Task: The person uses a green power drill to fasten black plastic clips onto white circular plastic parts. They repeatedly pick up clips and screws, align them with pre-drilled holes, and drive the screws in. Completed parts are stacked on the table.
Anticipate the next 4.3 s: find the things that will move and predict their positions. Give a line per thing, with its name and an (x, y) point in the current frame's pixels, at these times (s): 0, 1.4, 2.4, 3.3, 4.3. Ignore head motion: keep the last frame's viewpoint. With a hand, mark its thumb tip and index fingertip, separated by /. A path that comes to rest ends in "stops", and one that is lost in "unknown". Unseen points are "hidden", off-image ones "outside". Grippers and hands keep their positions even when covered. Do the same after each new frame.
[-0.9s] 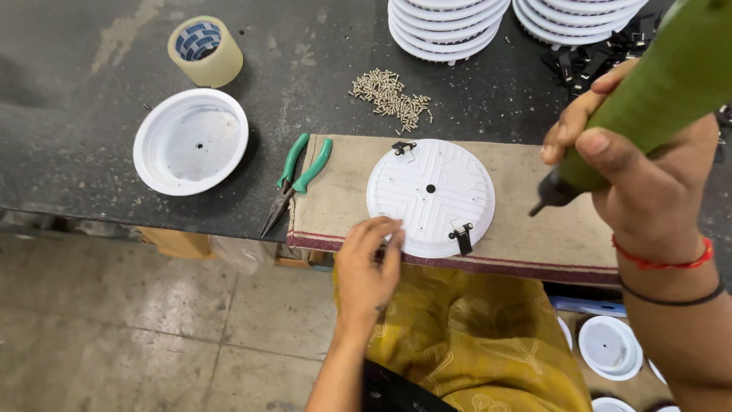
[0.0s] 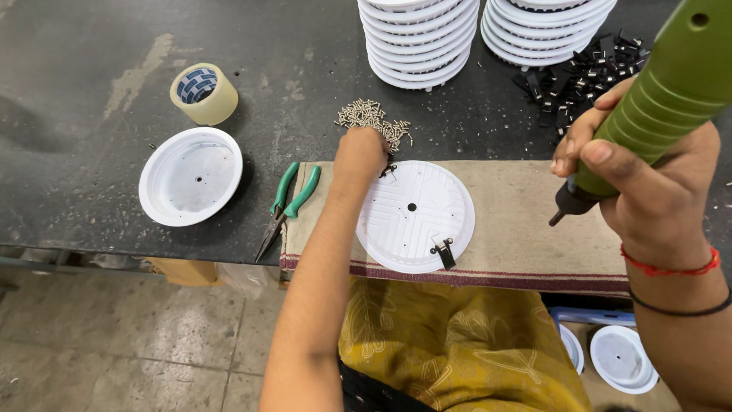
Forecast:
green power drill: (652, 103) (597, 141) (560, 157) (525, 103) outside
white circular plastic part with black clips: (414, 215) (415, 214) (415, 208) (415, 208) (436, 246)
left hand: (378, 153)/(387, 148) (449, 266)/(427, 222) (446, 262)/(424, 220) (457, 283)/(424, 223) (435, 267)/(443, 235)
right hand: (595, 145)/(605, 117) (496, 189)/(513, 169) (447, 211)/(472, 189) (440, 190)/(451, 170) (486, 249)/(487, 220)

